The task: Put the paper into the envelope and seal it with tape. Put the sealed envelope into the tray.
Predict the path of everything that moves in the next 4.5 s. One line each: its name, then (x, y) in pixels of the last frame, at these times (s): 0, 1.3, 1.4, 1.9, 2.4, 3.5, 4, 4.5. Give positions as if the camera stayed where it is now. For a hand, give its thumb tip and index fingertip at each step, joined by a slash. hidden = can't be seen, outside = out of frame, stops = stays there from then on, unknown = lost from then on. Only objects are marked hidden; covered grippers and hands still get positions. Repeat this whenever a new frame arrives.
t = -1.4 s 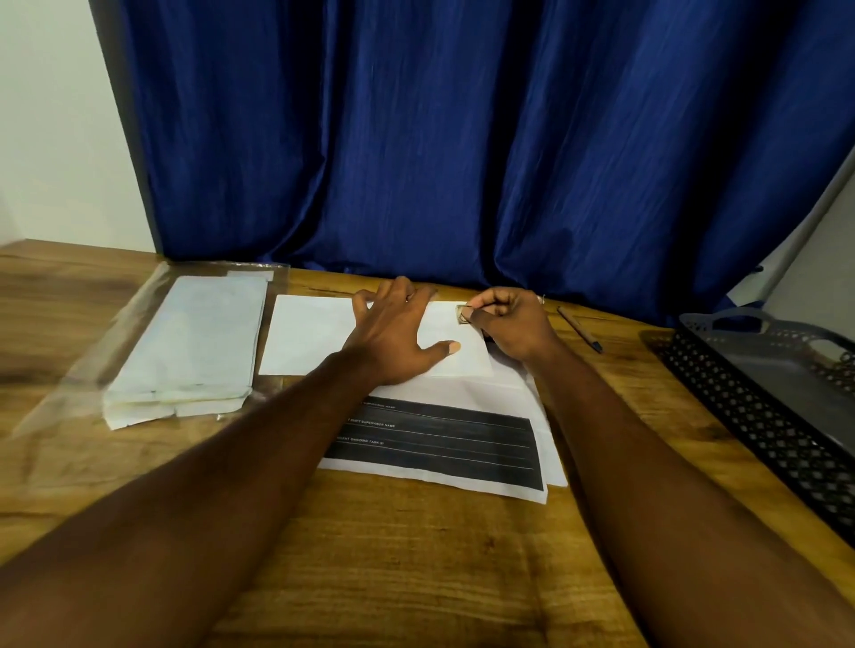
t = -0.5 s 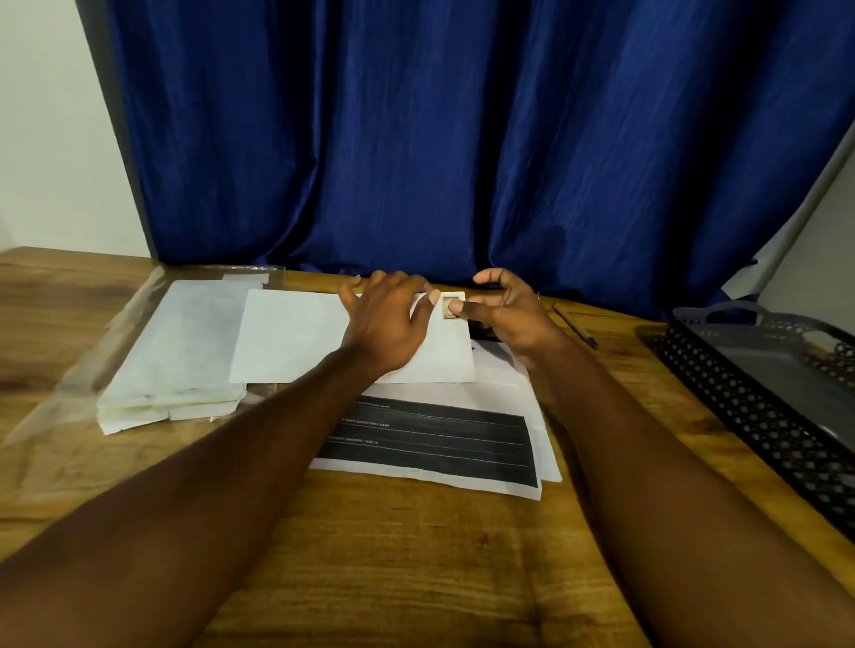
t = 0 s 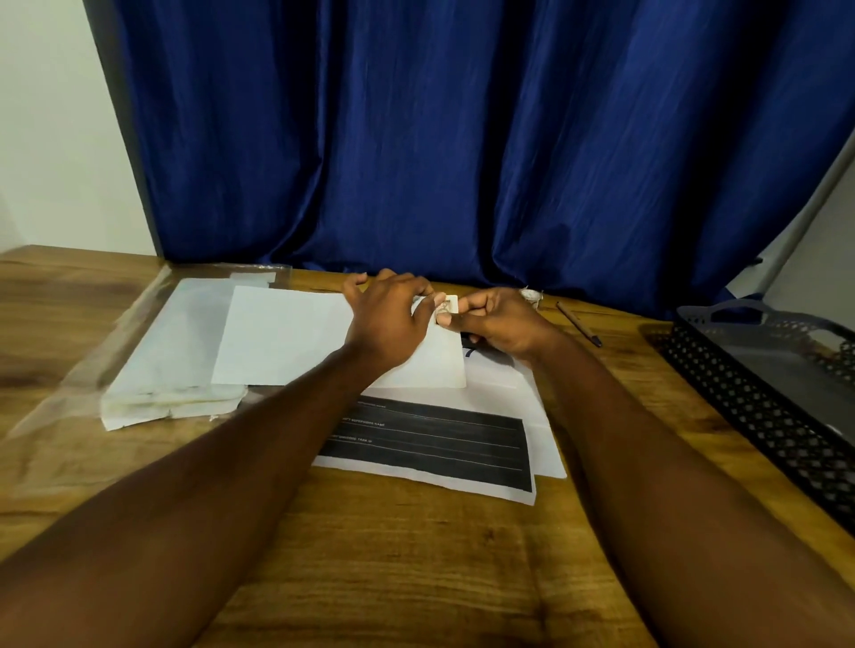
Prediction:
white envelope with stamp: (337, 339) (409, 256) (409, 253) (430, 282) (491, 276) (795, 406) stops
printed WS 17 paper sheet: (430, 414) (430, 414) (430, 414) (430, 414) (430, 414) (430, 414) (430, 414) (438, 386)
left hand: (433, 290)/(430, 290) (405, 271)/(353, 234) (396, 270)/(334, 249) (408, 278)/(400, 275) (442, 262)/(435, 283) (721, 361)/(702, 355) (569, 307)/(555, 304) (414, 328)/(392, 311)
right hand: (438, 319)/(438, 319) (494, 289)/(488, 289) (493, 292)/(484, 293) (474, 285)/(463, 299) (529, 279)/(519, 281) outside (614, 321)/(595, 317) (468, 340)/(475, 335)

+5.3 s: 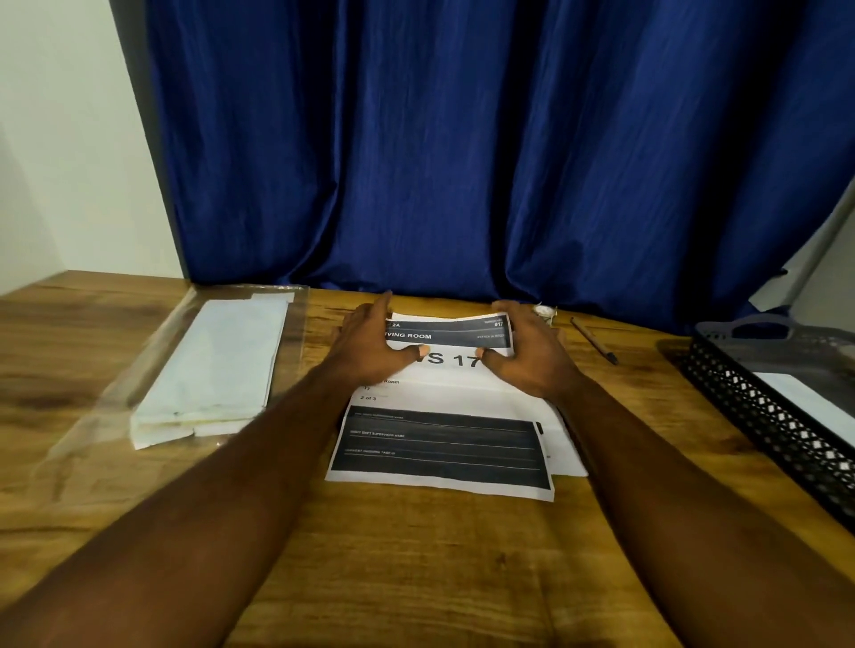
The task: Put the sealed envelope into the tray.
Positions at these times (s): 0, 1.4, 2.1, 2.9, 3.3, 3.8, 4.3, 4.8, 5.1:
printed WS 17 paper sheet: (444, 394) (451, 393) (453, 395) (449, 385) (440, 371) (448, 366) (445, 368) (457, 363) (453, 355)
left hand: (427, 348)/(388, 290) (419, 341)/(413, 341) (425, 352)/(410, 337) (425, 321)/(418, 282) (408, 326)/(406, 315) (435, 355)/(423, 353) (433, 355)/(423, 349) (438, 355)/(426, 309) (422, 335)/(430, 304)
right hand: (477, 351)/(495, 306) (460, 340)/(462, 310) (470, 347)/(495, 328) (467, 357)/(478, 298) (482, 338)/(482, 321) (471, 337)/(475, 351) (455, 349)/(460, 326) (479, 342)/(495, 311) (477, 350)/(485, 313)

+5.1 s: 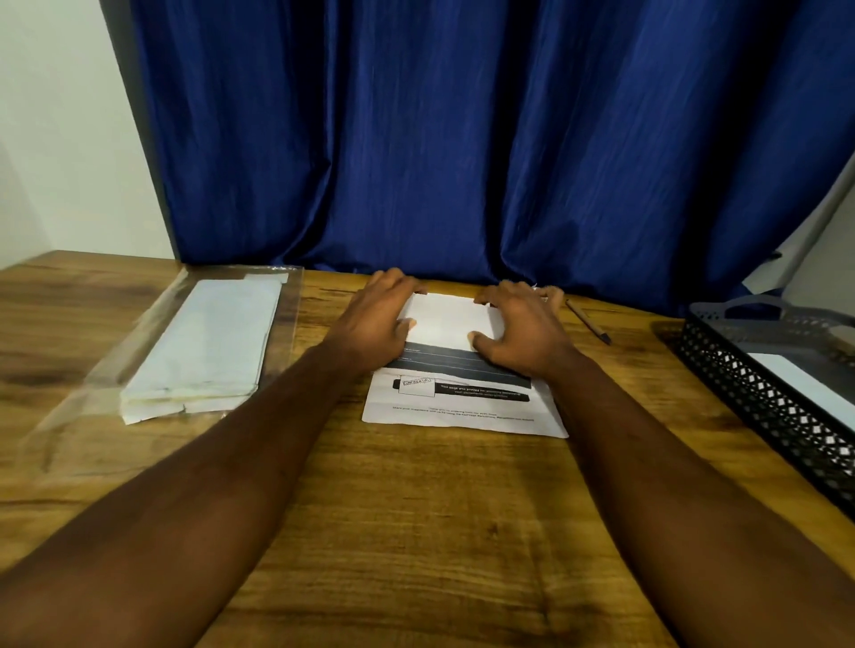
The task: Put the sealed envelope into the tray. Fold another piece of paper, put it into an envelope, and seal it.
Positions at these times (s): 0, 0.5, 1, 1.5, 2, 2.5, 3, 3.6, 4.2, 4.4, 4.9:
printed WS 17 paper sheet: (445, 338) (445, 325) (434, 334) (449, 329) (448, 335) (407, 336) (436, 334) stops
clear plastic bag of envelopes: (195, 351) (195, 351) (195, 351) (195, 351) (195, 351) (195, 351) (199, 366) (185, 348) (189, 348) (180, 351) (164, 342)
left hand: (414, 319)/(422, 287) (405, 329)/(416, 323) (421, 332)/(423, 322) (423, 333)/(415, 329) (422, 334)/(416, 327) (368, 346)/(353, 332) (169, 438)/(218, 367) (195, 328)/(193, 329) (212, 299)/(215, 298) (208, 298)/(211, 298) (207, 287)/(211, 283)
right hand: (469, 334)/(477, 297) (494, 324)/(483, 317) (442, 325)/(443, 311) (479, 325)/(487, 304) (489, 326)/(488, 315) (424, 327)/(433, 301) (299, 377)/(285, 354) (214, 373)/(218, 340) (259, 357)/(256, 340) (243, 365)/(238, 347) (222, 356)/(224, 323)

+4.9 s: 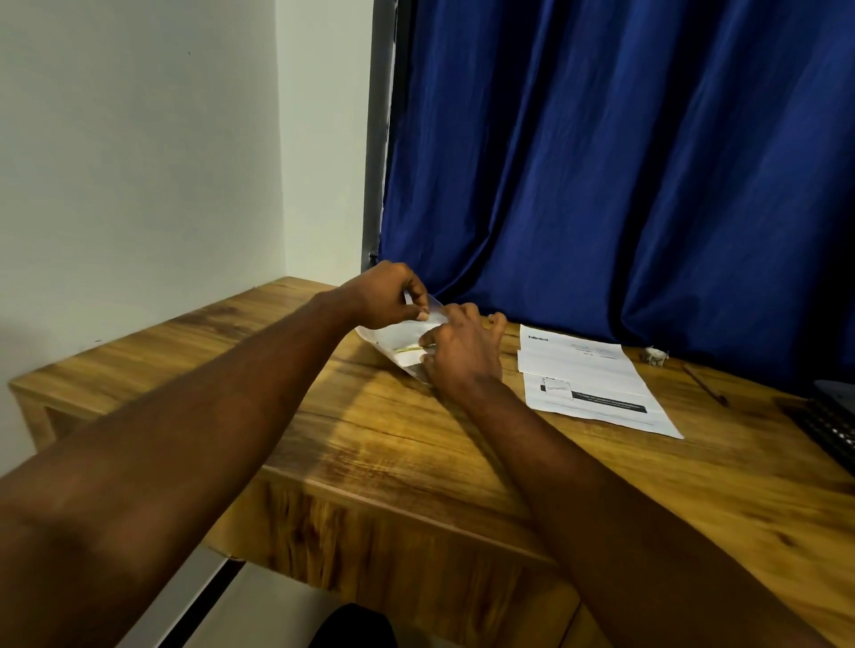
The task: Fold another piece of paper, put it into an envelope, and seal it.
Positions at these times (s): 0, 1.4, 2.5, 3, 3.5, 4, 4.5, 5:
white envelope with yellow flap strip: (407, 337) (474, 302) (538, 358) (534, 361) (522, 358) (512, 357) stops
clear plastic bag of envelopes: (403, 342) (396, 354) (425, 331) (478, 321) stops
left hand: (424, 312)/(424, 311) (399, 367)/(390, 337) (456, 314)/(446, 332) (557, 348)/(527, 323) (582, 389)/(580, 318) (572, 390)/(571, 318) (572, 394)/(577, 321) (566, 382)/(572, 313)
right hand: (422, 360)/(424, 338) (574, 250)/(572, 246) (630, 356)/(624, 343) (609, 358)/(607, 349) (605, 355)/(602, 356) (591, 358)/(589, 350) (586, 366)/(580, 350) (611, 341)/(612, 343)

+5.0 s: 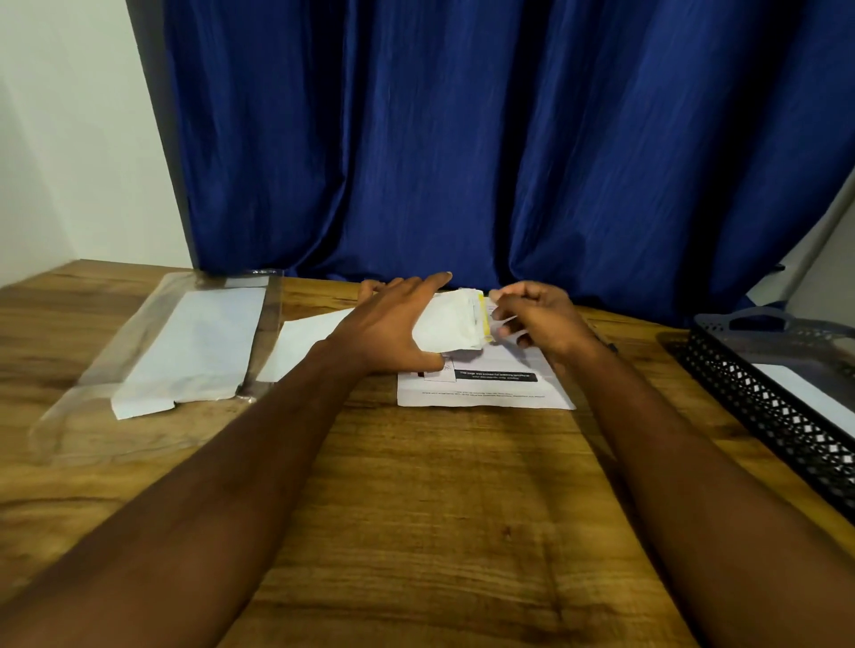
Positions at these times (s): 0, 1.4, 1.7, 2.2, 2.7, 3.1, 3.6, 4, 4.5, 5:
printed WS 17 paper sheet: (505, 334) (504, 327) (502, 335) (495, 343) (489, 352) (482, 353) hidden hidden hidden hidden
white envelope with yellow flap strip: (374, 337) (347, 340) (346, 341) (356, 344) (351, 344) (352, 346) (356, 346) (361, 345) (363, 360) (362, 363)
left hand: (444, 359)/(445, 271) (423, 364)/(418, 275) (424, 365)/(422, 277) (447, 370)/(434, 293) (462, 366)/(439, 289) (461, 366)/(435, 284) (465, 367)/(435, 284) (472, 375)/(447, 282) (465, 368)/(457, 317) (463, 363)/(463, 347)
right hand: (493, 300)/(495, 301) (500, 319)/(496, 315) (505, 330)/(502, 322) (503, 323)/(504, 329) (466, 328)/(467, 305) (480, 330)/(490, 305) (465, 341)/(475, 312) (460, 344)/(467, 311) (469, 352)/(480, 329) (479, 340)/(482, 323)

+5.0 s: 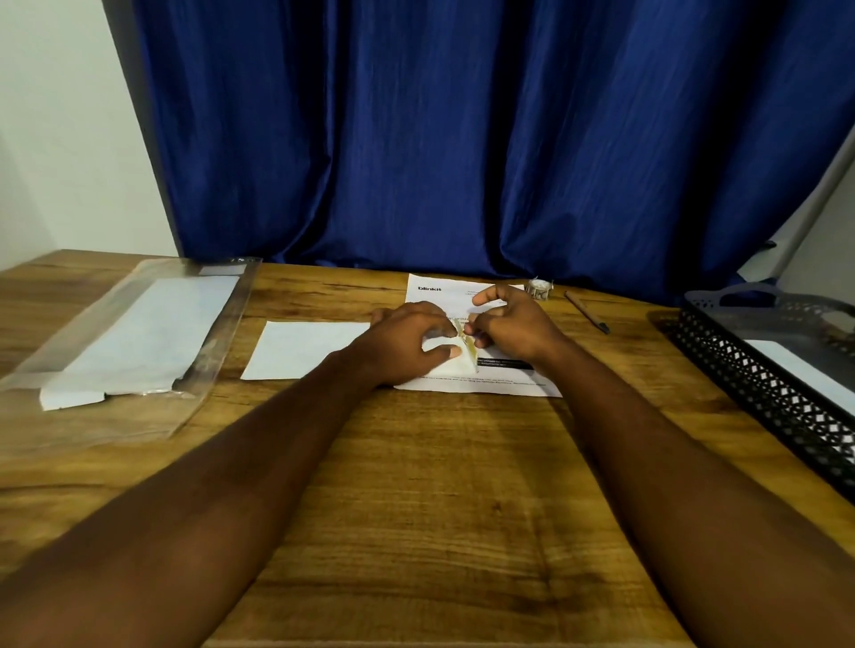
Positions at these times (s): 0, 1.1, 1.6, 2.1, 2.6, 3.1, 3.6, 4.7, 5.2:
white envelope with yellow flap strip: (355, 347) (356, 345) (358, 345) (356, 345) (353, 347) (350, 349) (353, 347) (403, 350) (404, 350)
left hand: (456, 346)/(456, 329) (459, 347)/(455, 326) (456, 343)/(458, 324) (451, 342)/(459, 329) (463, 337)/(453, 315) (453, 332)/(446, 292) (438, 311)/(444, 300) (479, 361)/(444, 350) (474, 332)/(446, 326)
right hand: (472, 323)/(475, 306) (459, 330)/(452, 325) (464, 336)/(460, 334) (463, 360)/(474, 346) (459, 362)/(471, 360) (458, 337)/(459, 326) (456, 336)/(461, 336) (490, 349)/(495, 337) (521, 311)/(533, 302)

